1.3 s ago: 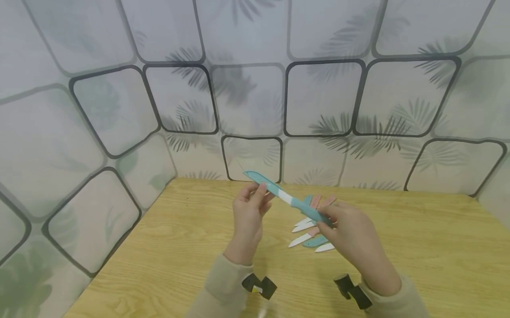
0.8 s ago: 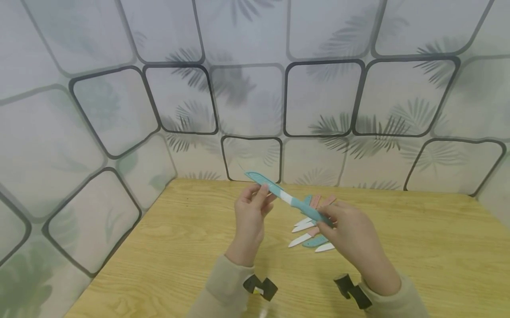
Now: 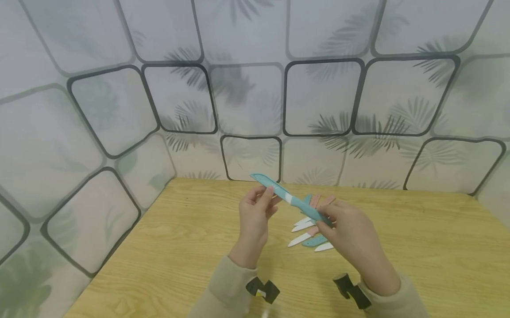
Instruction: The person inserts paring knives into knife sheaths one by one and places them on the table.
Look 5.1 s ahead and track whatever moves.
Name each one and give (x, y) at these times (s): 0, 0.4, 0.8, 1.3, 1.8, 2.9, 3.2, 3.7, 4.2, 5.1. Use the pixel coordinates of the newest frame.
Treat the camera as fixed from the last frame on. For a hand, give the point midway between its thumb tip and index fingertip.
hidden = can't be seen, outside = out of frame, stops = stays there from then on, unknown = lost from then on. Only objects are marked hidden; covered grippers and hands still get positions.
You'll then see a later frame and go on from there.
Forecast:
teal-handled paring knife: (298, 203) (298, 203) (298, 203) (294, 205) (288, 209) (269, 239) (270, 240) (268, 239) (268, 239) (270, 243)
teal knife sheath: (269, 184) (273, 185) (273, 185) (268, 183) (267, 185) (270, 216) (271, 218) (268, 219) (268, 220) (272, 218)
left hand: (272, 186) (276, 188) (276, 188) (271, 185) (270, 188) (265, 219) (264, 219) (262, 216) (264, 214) (278, 204)

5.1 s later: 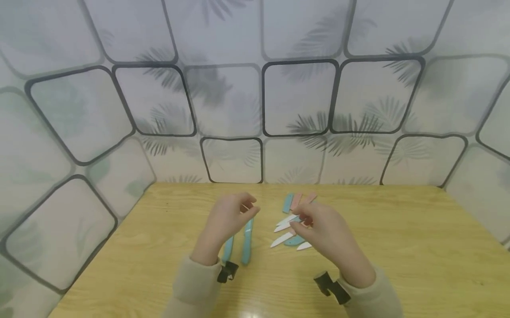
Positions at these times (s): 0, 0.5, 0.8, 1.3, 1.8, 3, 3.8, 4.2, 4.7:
teal knife sheath: (296, 240) (296, 240) (296, 240) (296, 240) (296, 240) (296, 240) (296, 240) (296, 240) (299, 230)
left hand: (257, 205) (265, 217) (265, 220) (264, 219) (264, 220) (278, 228) (302, 230) (314, 226) (312, 231)
right hand: (291, 221) (294, 217) (300, 215) (301, 214) (302, 214) (340, 211) (349, 208) stops

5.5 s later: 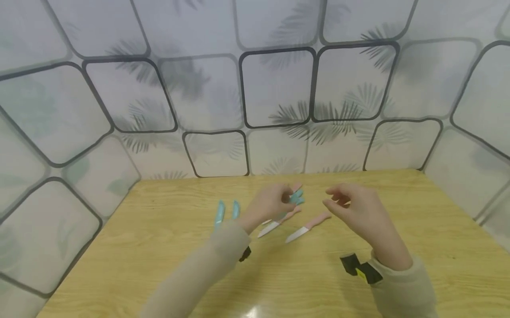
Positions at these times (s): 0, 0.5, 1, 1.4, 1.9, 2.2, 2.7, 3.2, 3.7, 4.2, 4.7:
teal knife sheath: (284, 205) (253, 189) (243, 189) (247, 189) (248, 181) (245, 181) (234, 181) (233, 181) (230, 180) stops
left hand: (294, 203) (254, 185) (240, 185) (242, 190) (240, 190) (241, 187) (240, 187) (235, 184) (233, 182) stops
right hand: (325, 197) (321, 199) (319, 200) (316, 201) (312, 202) (312, 203) (310, 204) (309, 205) (307, 206) (300, 205) (300, 201)

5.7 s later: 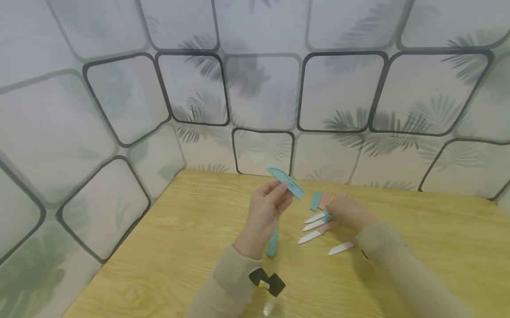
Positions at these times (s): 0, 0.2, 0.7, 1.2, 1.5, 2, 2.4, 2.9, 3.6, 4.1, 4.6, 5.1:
teal knife sheath: (286, 182) (288, 183) (289, 183) (288, 183) (289, 183) (285, 180) (279, 177) (280, 175) (286, 180) (291, 185) (294, 189) (299, 193)
teal-handled paring knife: (324, 221) (323, 220) (321, 219) (325, 220) (327, 213) (330, 199) (338, 199) (332, 204) (329, 207) (330, 211) stops
left hand: (286, 183) (287, 184) (288, 184) (288, 184) (288, 184) (285, 181) (279, 178) (281, 177) (289, 182) (293, 188) (297, 192) (302, 196)
right hand: (333, 221) (328, 222) (321, 223) (323, 223) (325, 222) (339, 208) (343, 211) (340, 215) (340, 218) (340, 221) stops

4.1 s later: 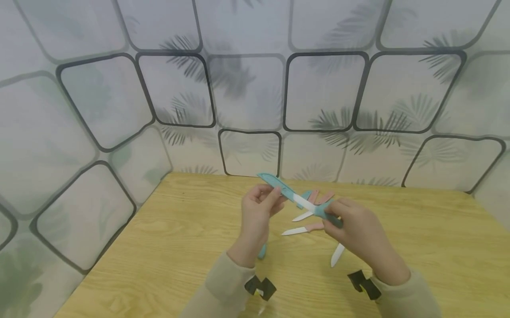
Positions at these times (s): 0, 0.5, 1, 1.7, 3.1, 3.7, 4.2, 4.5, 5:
teal knife sheath: (277, 185) (280, 189) (285, 192) (294, 198) (276, 185) (282, 202) (279, 213) (281, 214) (283, 216)
teal-handled paring knife: (316, 209) (316, 212) (316, 212) (317, 212) (299, 209) (285, 230) (282, 236) (282, 237) (286, 238)
left hand: (279, 187) (283, 191) (288, 196) (297, 202) (286, 197) (281, 213) (276, 222) stops
right hand: (326, 219) (325, 221) (324, 221) (324, 221) (318, 220) (330, 212) (338, 210) stops

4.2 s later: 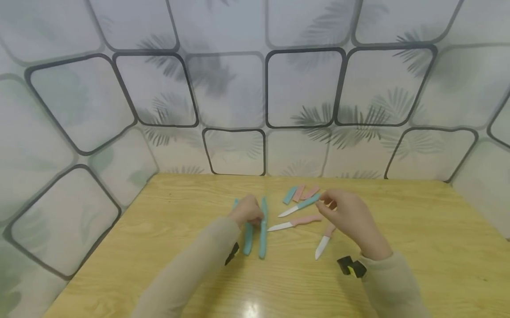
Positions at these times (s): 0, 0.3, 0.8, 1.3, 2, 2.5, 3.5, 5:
teal knife sheath: (264, 209) (266, 211) (269, 213) (271, 213) stops
teal-handled paring knife: (264, 231) (264, 233) (267, 234) (270, 234) (271, 235) (274, 239) stops
teal knife sheath: (290, 195) (290, 195) (290, 195) (290, 195) (290, 195) (290, 195) (298, 190) (280, 160)
left hand: (261, 219) (261, 220) (264, 220) (266, 220) (265, 219) (277, 204) (293, 194) (278, 170)
right hand: (318, 204) (319, 204) (320, 203) (322, 203) (323, 203) (324, 203) (333, 199) (333, 199)

